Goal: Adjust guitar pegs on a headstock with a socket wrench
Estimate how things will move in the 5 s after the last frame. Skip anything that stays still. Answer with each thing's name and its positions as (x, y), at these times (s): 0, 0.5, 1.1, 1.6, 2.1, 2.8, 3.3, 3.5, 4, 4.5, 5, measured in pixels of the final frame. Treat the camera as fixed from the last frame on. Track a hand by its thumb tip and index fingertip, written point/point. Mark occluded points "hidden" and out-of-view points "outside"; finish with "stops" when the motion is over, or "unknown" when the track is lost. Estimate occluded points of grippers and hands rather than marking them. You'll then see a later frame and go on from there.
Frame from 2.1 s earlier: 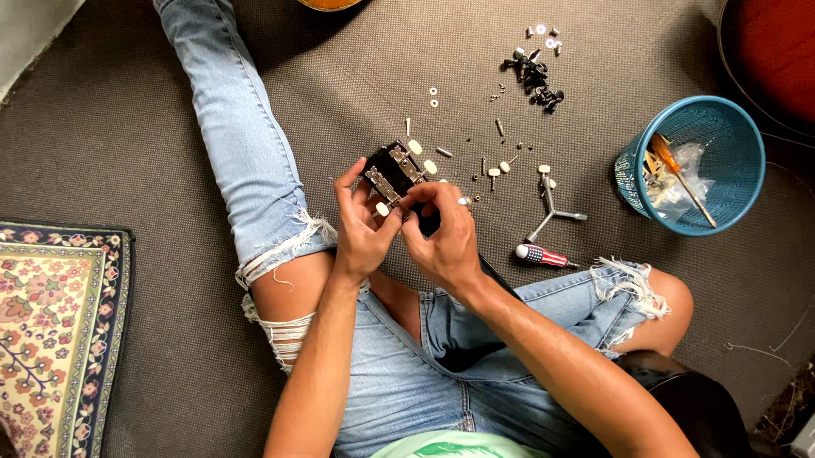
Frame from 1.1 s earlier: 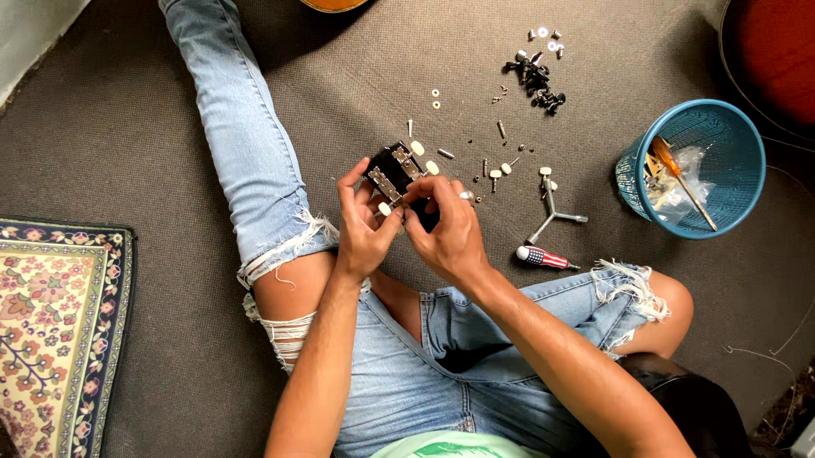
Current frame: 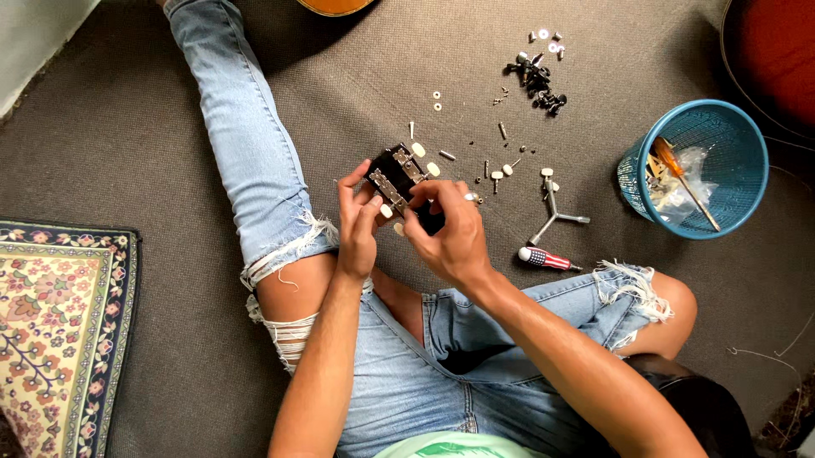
black acoustic guitar: (502, 285) (506, 300) (504, 300) (501, 294) (493, 290) (495, 292) (499, 304) stops
tuning peg with white button: (387, 210) (388, 212) (386, 212) (385, 211) (386, 212) (391, 214) (381, 210) (373, 201) (376, 189) stops
left hand: (376, 197)/(368, 160) (386, 189)/(370, 160) (382, 191)/(366, 165) (383, 190)/(366, 165) (387, 199)/(367, 164) (391, 208)/(368, 163) (389, 215)/(339, 163) (381, 206)/(347, 173) (381, 197)/(362, 178) stops
right hand: (406, 210)/(412, 196) (516, 214)/(516, 199) (514, 182)/(510, 173) (491, 169)/(486, 161) (488, 181)/(493, 169) (472, 197)/(478, 192) (437, 239)/(448, 219) stops

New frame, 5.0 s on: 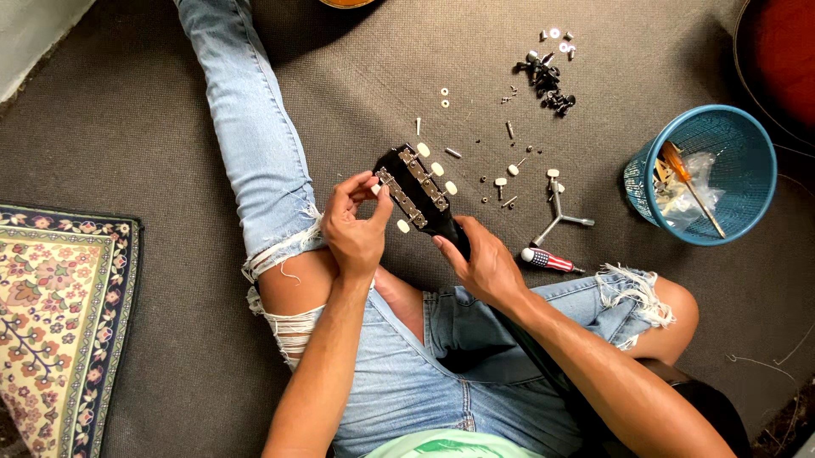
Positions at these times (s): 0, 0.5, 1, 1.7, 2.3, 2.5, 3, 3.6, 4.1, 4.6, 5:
black acoustic guitar: (498, 309) (498, 313) (497, 312) (499, 313) (499, 313) (499, 313) (500, 315) (501, 316) (503, 317) (508, 317) (515, 327)
left hand: (384, 190)/(366, 175) (383, 189)/(369, 177) (382, 191)/(371, 183) (380, 196)/(373, 184) (382, 193)/(371, 183) (385, 192)/(372, 184) (384, 190)/(373, 192) (382, 189)/(373, 193) (382, 186)/(380, 197) (394, 206)/(389, 206) (395, 192)/(380, 182)

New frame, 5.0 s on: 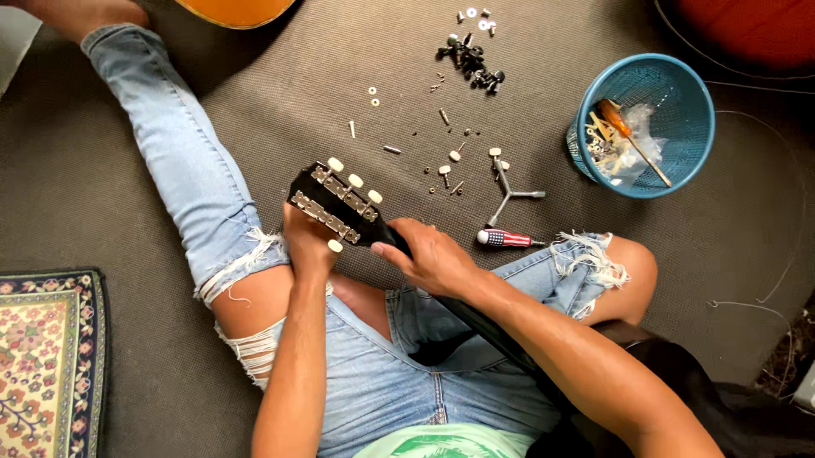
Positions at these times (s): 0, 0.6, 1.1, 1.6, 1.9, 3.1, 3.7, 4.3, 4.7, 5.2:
black acoustic guitar: (463, 310) (451, 288) (438, 286) (424, 284) (408, 286) stops
tuning peg with white button: (444, 172) (444, 172) (442, 175) (319, 193) (297, 205) (291, 203) stops
left hand: (325, 198)/(313, 190) (287, 182)/(296, 162) (286, 183)/(290, 167) (292, 192)/(297, 182) (307, 207)/(298, 195) (299, 205)/(290, 195) stops
right hand: (377, 247)/(386, 227) (445, 178)/(440, 160) (443, 183)/(444, 171) (325, 197)/(308, 172) (308, 204)/(293, 187) (309, 190)/(303, 184) (308, 186)/(304, 184) (312, 187)/(306, 184) (314, 181)/(308, 181) (307, 184)/(305, 183)

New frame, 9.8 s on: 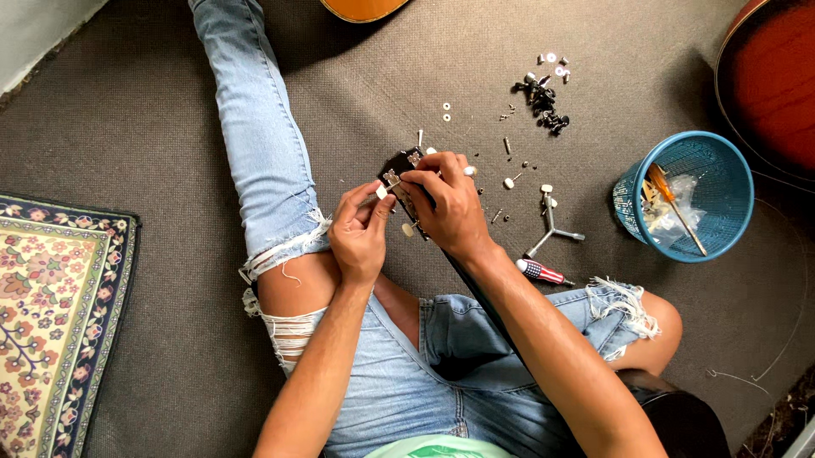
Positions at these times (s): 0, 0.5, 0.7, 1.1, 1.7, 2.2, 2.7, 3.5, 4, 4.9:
black acoustic guitar: (481, 298) (483, 298) (482, 298) (487, 298) (490, 300) (490, 301) (490, 301) (488, 301) (488, 303) (521, 325)
left hand: (384, 198)/(374, 184) (392, 195)/(372, 174) (392, 192)/(370, 163) (395, 190)/(380, 165) (396, 192)/(382, 169) (395, 193)/(382, 169) (398, 194)/(383, 170) (396, 194)/(382, 173) (397, 197)/(384, 193) (410, 208)/(411, 208)
right hand: (406, 181)/(406, 178) (408, 177)/(406, 175) (406, 178)/(405, 176) (411, 190)/(408, 185) (459, 302)/(470, 242) (458, 305)/(467, 243) (458, 304)/(468, 245) (454, 304)/(467, 245) (460, 306)/(469, 245) (415, 218)/(413, 207)

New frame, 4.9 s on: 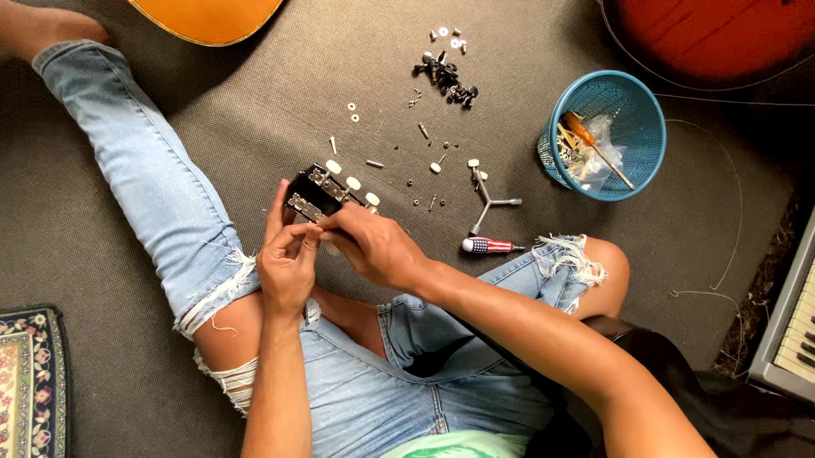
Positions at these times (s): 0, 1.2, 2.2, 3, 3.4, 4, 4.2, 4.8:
black acoustic guitar: (458, 313) (458, 298) (426, 290) (415, 294) stops
tuning peg with white button: (437, 167) hidden (314, 212) (290, 216) stops
left hand: (317, 227)/(321, 226) (303, 214)/(275, 205) (301, 214)/(293, 197) (303, 223)/(286, 209) stops
right hand: (324, 237)/(319, 226) (423, 178)/(416, 172) (333, 209)/(329, 205) (315, 200)/(312, 198) (314, 200)/(309, 196) stops

